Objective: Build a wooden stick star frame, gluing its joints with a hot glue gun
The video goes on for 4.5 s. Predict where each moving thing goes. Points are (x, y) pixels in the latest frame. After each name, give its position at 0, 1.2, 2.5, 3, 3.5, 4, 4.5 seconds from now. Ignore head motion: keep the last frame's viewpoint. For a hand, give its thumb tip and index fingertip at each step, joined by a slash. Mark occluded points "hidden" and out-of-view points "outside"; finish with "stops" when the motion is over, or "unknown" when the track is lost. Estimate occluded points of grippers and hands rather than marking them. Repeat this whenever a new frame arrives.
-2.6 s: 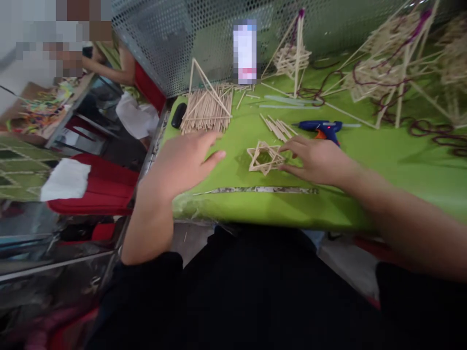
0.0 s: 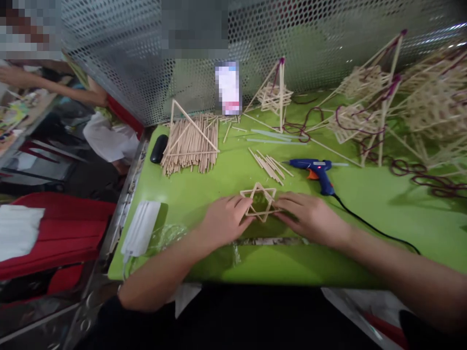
blue hot glue gun: (315, 168) (315, 168) (315, 168) (325, 163) (345, 166) (324, 175) (314, 185)
left hand: (254, 215)/(252, 204) (254, 211)/(252, 203) (255, 219)/(250, 186) (255, 215)/(254, 183) (255, 220)/(257, 187) (259, 218)/(260, 195) (261, 213)/(262, 204)
right hand: (277, 211)/(271, 208) (279, 209)/(271, 204) (317, 183)/(341, 186) (319, 185)/(339, 183) (330, 188)/(349, 192) (304, 189)/(302, 187) (296, 200)/(288, 196)

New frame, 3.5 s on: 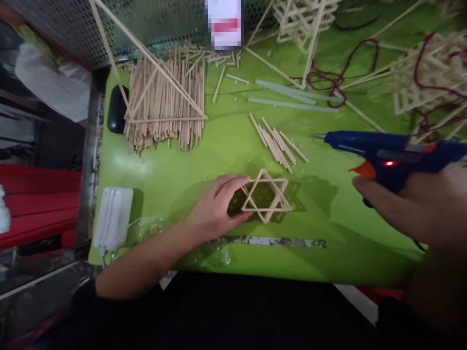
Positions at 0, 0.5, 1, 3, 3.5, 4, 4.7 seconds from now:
blue hot glue gun: (394, 156) (362, 172) (342, 189) hidden hidden hidden (357, 175)
left hand: (250, 214)/(256, 181) (255, 214)/(260, 192) (258, 212)/(261, 202) (261, 211)/(255, 200) (260, 209)/(255, 201) (257, 210)/(256, 199) (257, 214)/(255, 201)
right hand: (356, 184)/(381, 192) (323, 188)/(318, 181) (308, 204)/(297, 195) unknown

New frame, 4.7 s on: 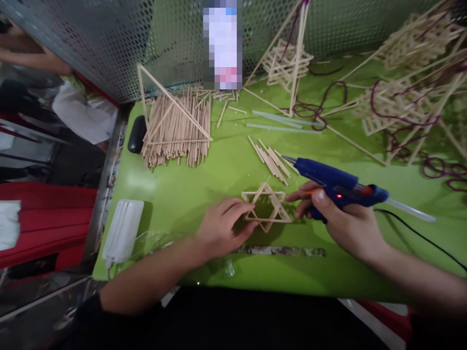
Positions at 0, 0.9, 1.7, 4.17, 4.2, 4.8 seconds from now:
blue hot glue gun: (338, 184) (323, 189) hidden hidden hidden (336, 201)
left hand: (257, 222)/(255, 211) (259, 221)/(255, 209) (262, 224)/(260, 202) (259, 233)/(249, 185) stops
right hand: (308, 189)/(301, 192) (293, 195)/(285, 198) unknown

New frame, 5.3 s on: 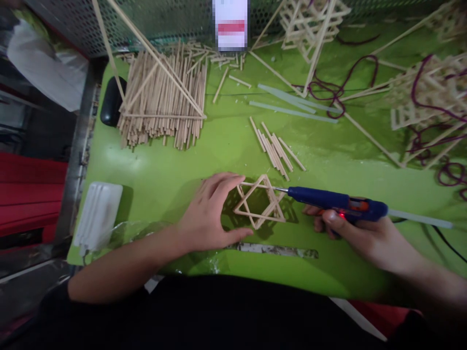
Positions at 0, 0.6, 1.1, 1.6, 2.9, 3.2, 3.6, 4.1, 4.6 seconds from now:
blue hot glue gun: (341, 204) (340, 207) (357, 204) (348, 204) (346, 203) (347, 203) (349, 203) (352, 208) (395, 188)
left hand: (253, 236)/(247, 179) (251, 234)/(247, 178) (249, 234)/(246, 175) (249, 233)/(244, 171) (246, 231)/(246, 173) (247, 232)/(247, 174) (246, 231)/(246, 174) (237, 223)/(246, 187) (229, 189)/(242, 191)
right hand: (313, 216)/(309, 216) (317, 220)/(315, 222) (340, 211)/(323, 216) (328, 212)/(327, 228) (329, 214)/(344, 236) (327, 213)/(340, 234) (326, 218)/(337, 226) (327, 227)/(329, 223) (382, 193)/(351, 197)

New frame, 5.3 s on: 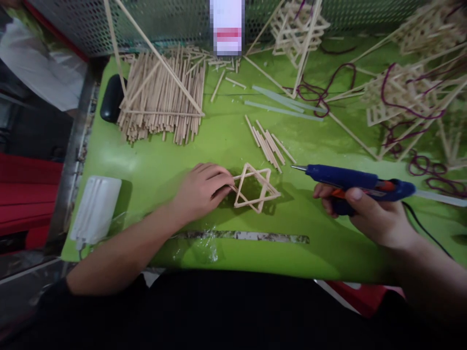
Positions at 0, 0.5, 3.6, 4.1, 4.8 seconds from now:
blue hot glue gun: (358, 184) (343, 198) hidden hidden (329, 206)
left hand: (231, 185)/(233, 187) (233, 190)/(235, 191) (239, 199)/(236, 197) stops
right hand: (340, 190)/(321, 195) (308, 209)/(303, 198) unknown

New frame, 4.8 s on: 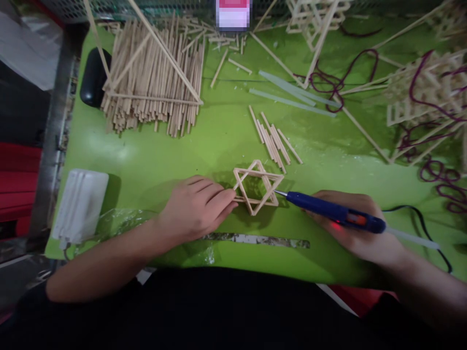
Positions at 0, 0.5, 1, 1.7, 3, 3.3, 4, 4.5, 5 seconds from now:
blue hot glue gun: (336, 213) (360, 218) (391, 224) (331, 218) (329, 216) (329, 216) (330, 216) (329, 216) (414, 219)
left hand: (238, 201)/(234, 199) (238, 201)/(236, 199) (234, 200)/(232, 200) (239, 204)/(239, 204) (240, 205)/(240, 204) (239, 205)/(239, 205) (239, 204)/(240, 205) (239, 206)/(241, 205) (235, 211)/(238, 215)

